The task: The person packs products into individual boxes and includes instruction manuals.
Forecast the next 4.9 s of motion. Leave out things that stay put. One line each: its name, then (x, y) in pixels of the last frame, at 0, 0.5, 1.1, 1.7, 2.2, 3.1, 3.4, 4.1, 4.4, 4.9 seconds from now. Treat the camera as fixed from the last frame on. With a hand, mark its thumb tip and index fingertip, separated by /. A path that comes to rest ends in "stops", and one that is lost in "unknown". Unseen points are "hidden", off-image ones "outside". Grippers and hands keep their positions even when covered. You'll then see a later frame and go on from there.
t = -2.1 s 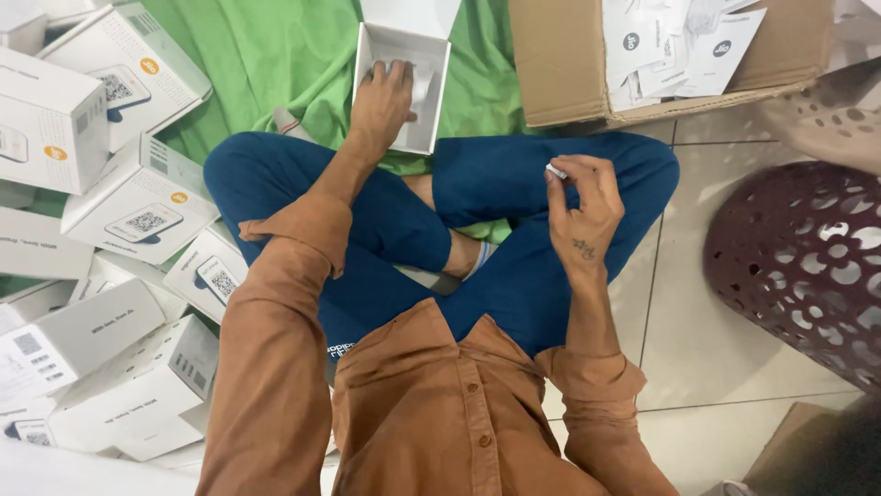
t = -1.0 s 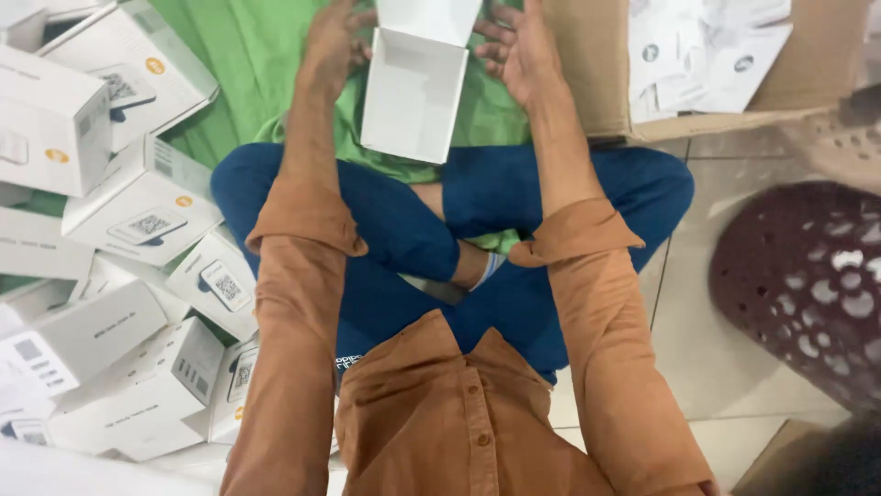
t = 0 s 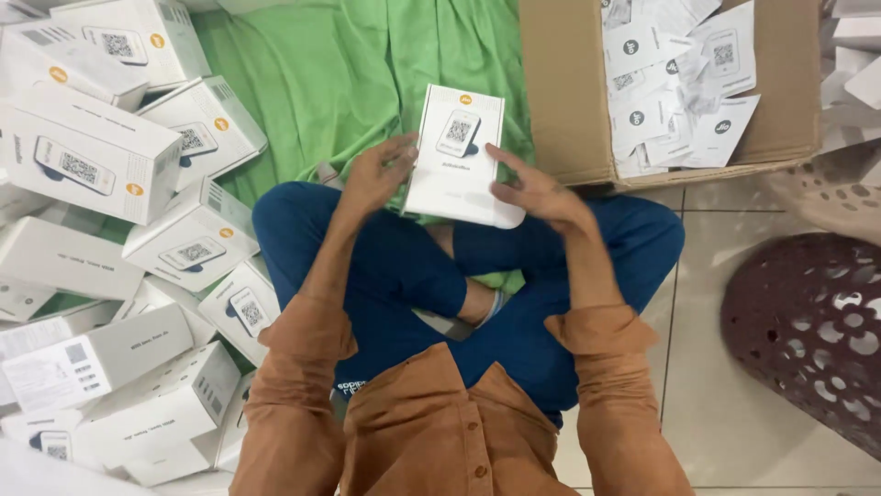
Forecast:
white Jio product box: (457, 152) (461, 128) (458, 120) hidden hidden hidden hidden hidden hidden hidden
white Jio product box: (90, 154) (90, 154) (90, 154) (90, 154) (110, 116) (486, 123) (498, 120) (460, 135) (435, 126) (436, 124)
left hand: (414, 159)/(410, 128) (420, 137)/(410, 89) (427, 133)/(404, 99) outside (74, 150)/(6, 148) (470, 158)/(425, 131) (432, 157)/(431, 142) (456, 186)/(451, 156) (456, 175)/(424, 130) (431, 176)/(424, 162)
right hand: (492, 194)/(489, 144) (514, 145)/(512, 113) (480, 163)/(489, 123) outside (114, 142)/(124, 77) (513, 106)/(530, 74) (516, 106)/(543, 83) (463, 212)/(440, 156) (536, 39)/outside (447, 150)/(439, 86)

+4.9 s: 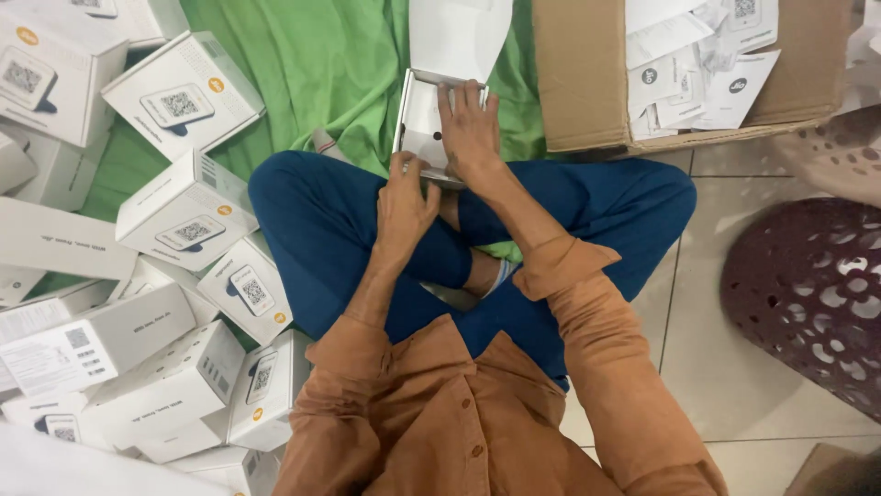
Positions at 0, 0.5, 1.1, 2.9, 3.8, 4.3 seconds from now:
white Jio product box: (438, 127) (444, 122) (617, 196) (542, 139) (489, 115) (489, 115)
flat white cardboard insert: (427, 124) (427, 114) (802, 245) hidden hidden hidden
folded white cardboard insert: hidden hidden (561, 161) (561, 161) (693, 134) hidden
left hand: (434, 184)/(426, 168) (412, 160)/(388, 136) (744, 243)/(778, 169) (560, 118)/(566, 95) (623, 140)/(594, 88) unknown
right hand: (448, 150)/(440, 83) (460, 159)/(456, 95) (738, 301)/(869, 261) outside (715, 164)/(764, 131) outside

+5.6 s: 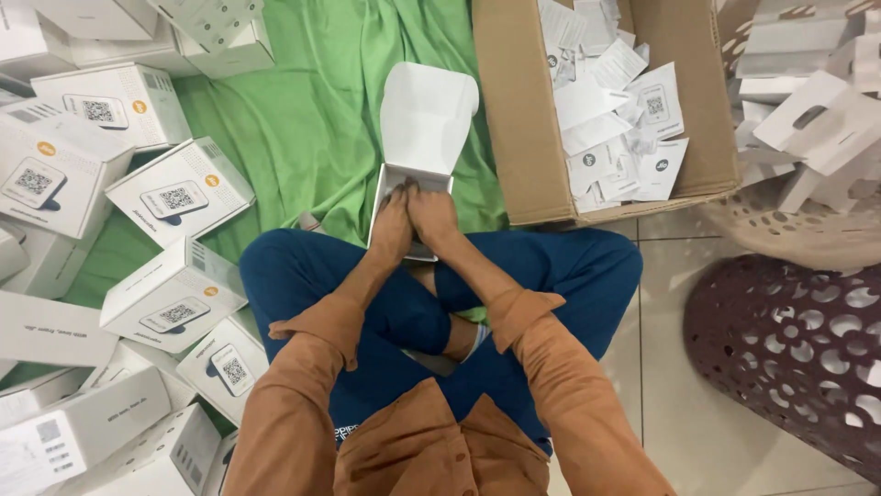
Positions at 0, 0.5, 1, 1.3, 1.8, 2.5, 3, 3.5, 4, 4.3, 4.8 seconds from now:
white Jio product box: (412, 211) (412, 211) (412, 211) (412, 211) (412, 211) (412, 211) (412, 211) (403, 202) (420, 183) (417, 200) (425, 179)
white instruction leaflets: (413, 186) (409, 196) (421, 213) (423, 204) (425, 218) (523, 200) (671, 114) hidden hidden hidden hidden
left hand: (410, 222)/(411, 187) (419, 232)/(417, 189) (413, 231)/(413, 194) (418, 219)/(408, 189) (408, 218)/(396, 182) (512, 194)/(511, 176) (650, 113)/(655, 64) (342, 126)/(350, 121) (379, 172)/(384, 145) (392, 203)/(369, 161) (390, 203)/(379, 170)
right hand: (414, 199)/(416, 188) (421, 223)/(418, 207) (428, 221)/(427, 209) (436, 215)/(431, 196) (457, 209)/(460, 202) (554, 180)/(545, 165) (677, 129)/(709, 114) (468, 103)/(447, 118) (454, 161)/(450, 140) (458, 207)/(456, 194) (452, 254)/(458, 179)

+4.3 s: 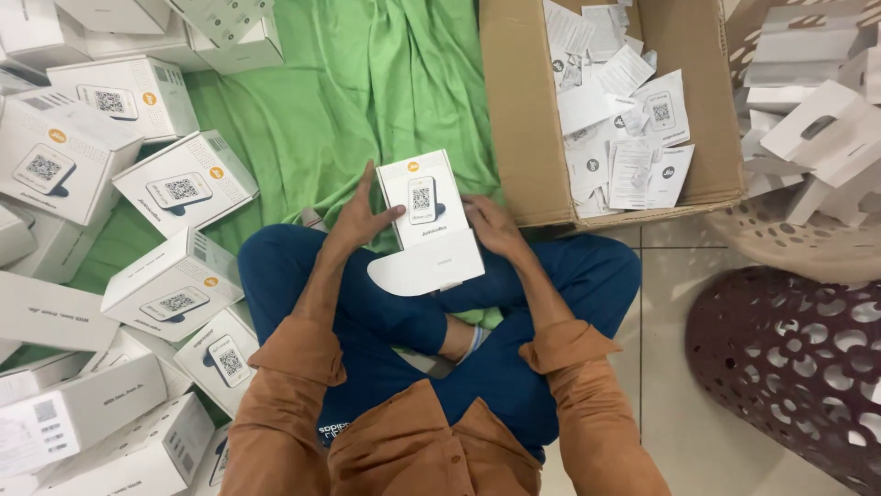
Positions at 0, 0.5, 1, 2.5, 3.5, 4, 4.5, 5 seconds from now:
white Jio product box: (424, 207) (433, 186) (428, 219) hidden hidden hidden hidden hidden
white Jio product box: (62, 163) (62, 163) (62, 163) (62, 163) (262, 140) (446, 193) (442, 195) (423, 209)
left hand: (399, 211)/(377, 167) (398, 212)/(387, 178) (396, 222)/(382, 195) outside (268, 168)/(220, 141) (426, 221)/(408, 208) (381, 253)/(384, 225) (422, 250)/(416, 226)
right hand: (465, 215)/(464, 202) (460, 267)/(468, 189) (448, 241)/(468, 216) outside (301, 158)/(311, 124) (464, 202)/(467, 175) (462, 195)/(470, 162) (443, 200)/(450, 151)

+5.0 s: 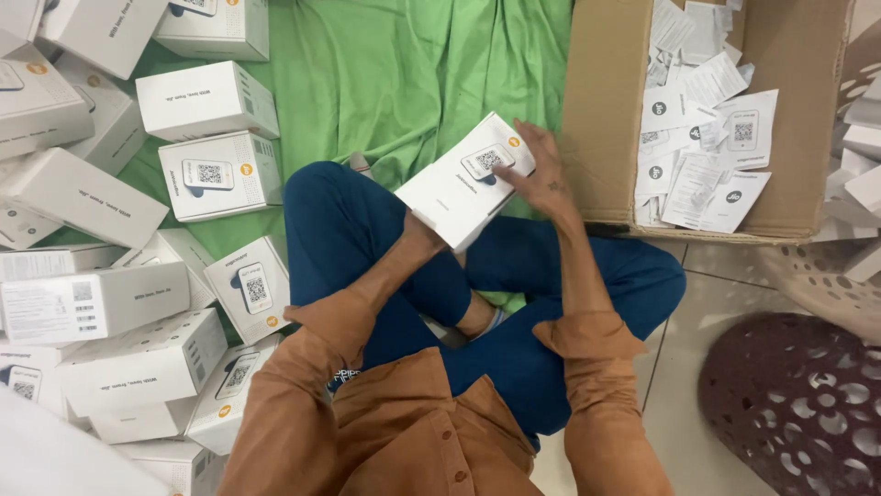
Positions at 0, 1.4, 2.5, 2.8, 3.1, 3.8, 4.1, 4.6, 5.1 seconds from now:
white Jio product box: (471, 176) (474, 163) (542, 199) stops
flat white cardboard insert: hidden (471, 159) outside hidden hidden hidden hidden hidden hidden
folded white cardboard insert: hidden hidden (771, 410) (649, 297) (568, 223) outside hidden hidden hidden
white instruction leaflets: hidden hidden hidden hidden hidden (600, 228) (556, 208) (502, 183) (513, 174)
left hand: (459, 218)/(459, 192) (438, 192)/(436, 181) unknown
right hand: (496, 171)/(517, 123) (484, 199)/(498, 139) outside outside (532, 244)/(545, 211) (821, 257)/(860, 266) (861, 278)/outside (485, 218)/(488, 174) (493, 206)/(497, 179)

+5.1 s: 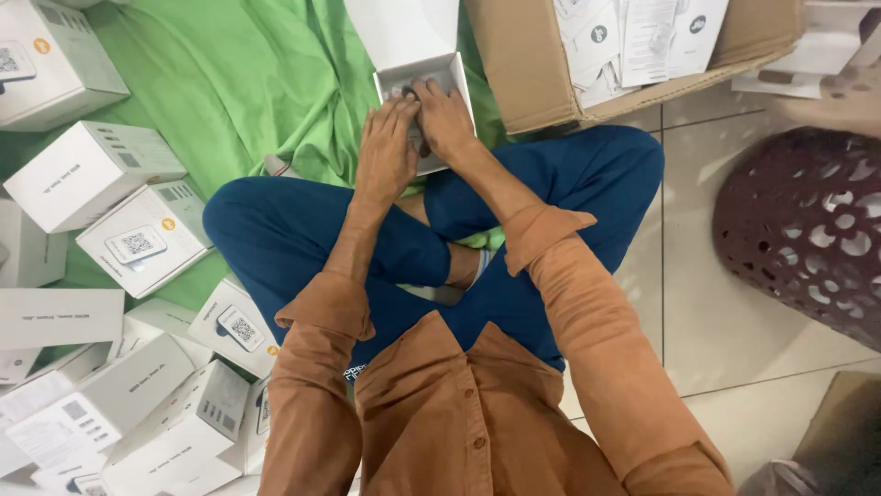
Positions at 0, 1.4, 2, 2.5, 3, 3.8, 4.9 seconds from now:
white Jio product box: (425, 113) (425, 113) (425, 113) (444, 92) (425, 101) (431, 78) (430, 66)
white instruction leaflets: (417, 94) (607, 76) outside outside stops
left hand: (409, 149)/(416, 104) (507, 68)/(505, 54) outside outside (406, 127)/(397, 92) (399, 110)/(371, 65) (395, 72)/(368, 29)
right hand: (422, 134)/(414, 102) (575, 92)/(584, 75) (649, 4)/outside outside (466, 118)/(458, 84) (477, 118)/(478, 46) (449, 99)/(468, 23)

